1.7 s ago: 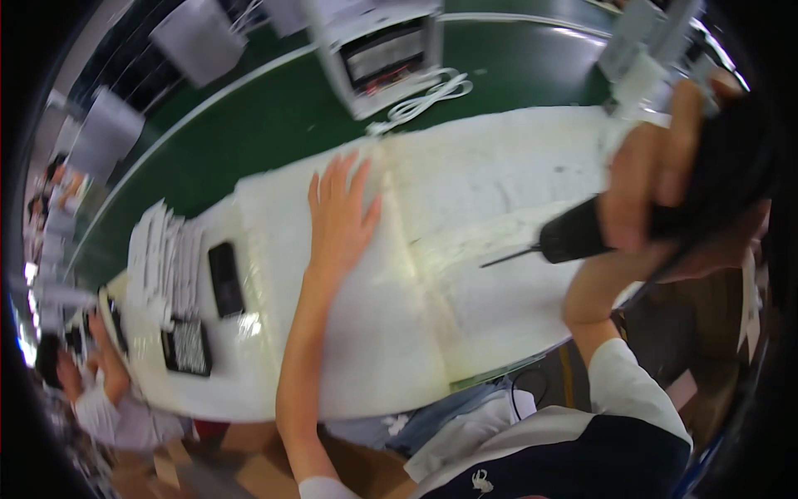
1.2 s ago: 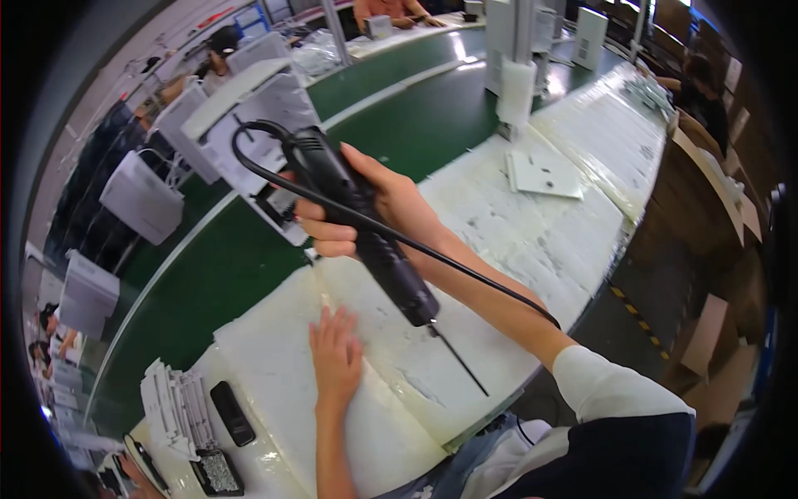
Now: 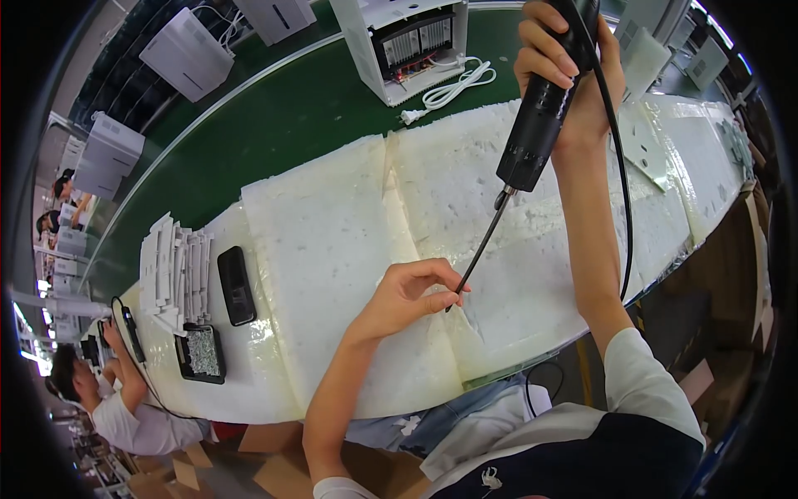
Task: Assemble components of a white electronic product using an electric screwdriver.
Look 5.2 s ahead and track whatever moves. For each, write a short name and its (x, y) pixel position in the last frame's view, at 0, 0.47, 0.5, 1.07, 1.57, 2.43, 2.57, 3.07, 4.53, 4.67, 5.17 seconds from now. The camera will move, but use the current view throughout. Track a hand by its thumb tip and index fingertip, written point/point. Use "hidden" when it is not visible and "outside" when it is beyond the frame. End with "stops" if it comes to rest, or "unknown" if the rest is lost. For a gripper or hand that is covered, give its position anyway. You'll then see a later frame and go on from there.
black electric screwdriver: (546, 97) (532, 106) (529, 107) (503, 124) (379, 223) (588, 168) (576, 199) (552, 149) (515, 151) (459, 158) (467, 191)
left hand: (455, 299)/(457, 292) (454, 323)/(453, 317) (455, 325)/(454, 319) (434, 291)/(458, 268) (419, 311)/(412, 239) (372, 225)/(383, 235) (415, 255)/(406, 255) (436, 306)/(439, 286) (443, 328)/(457, 317) (438, 330)/(453, 320) (438, 331)/(445, 322)
right hand: (600, 14)/outside (582, 20)/outside (577, 20)/outside (547, 27)/(478, 5) (383, 122)/(315, 160) (648, 32)/(570, 12) (650, 113)/(577, 70) (595, 133)/(593, 104) (458, 152)/(486, 168) (376, 113)/(419, 140) (402, 97)/(433, 152)

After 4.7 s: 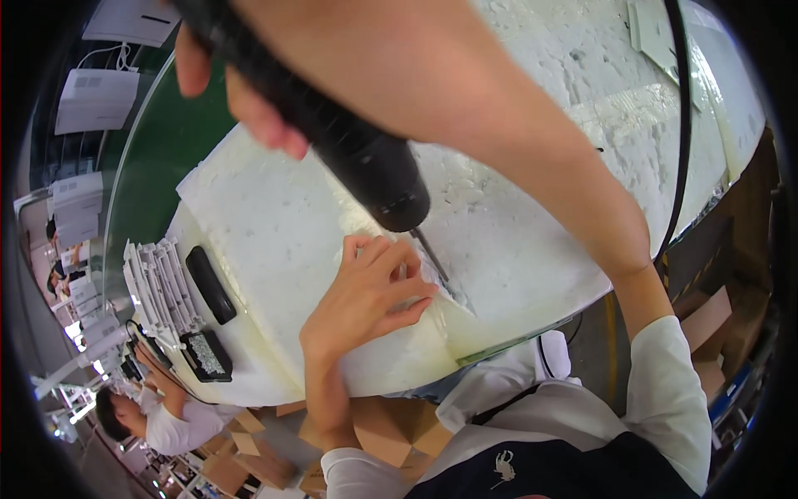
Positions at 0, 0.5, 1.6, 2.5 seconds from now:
black electric screwdriver: (318, 125) (352, 195) (422, 82) (414, 56)
left hand: (420, 303)/(435, 292) (421, 304)/(427, 295) (439, 278)/(438, 260) (328, 185)/(301, 157)
right hand: (93, 184)/(207, 143) (115, 115)/(250, 144) unknown

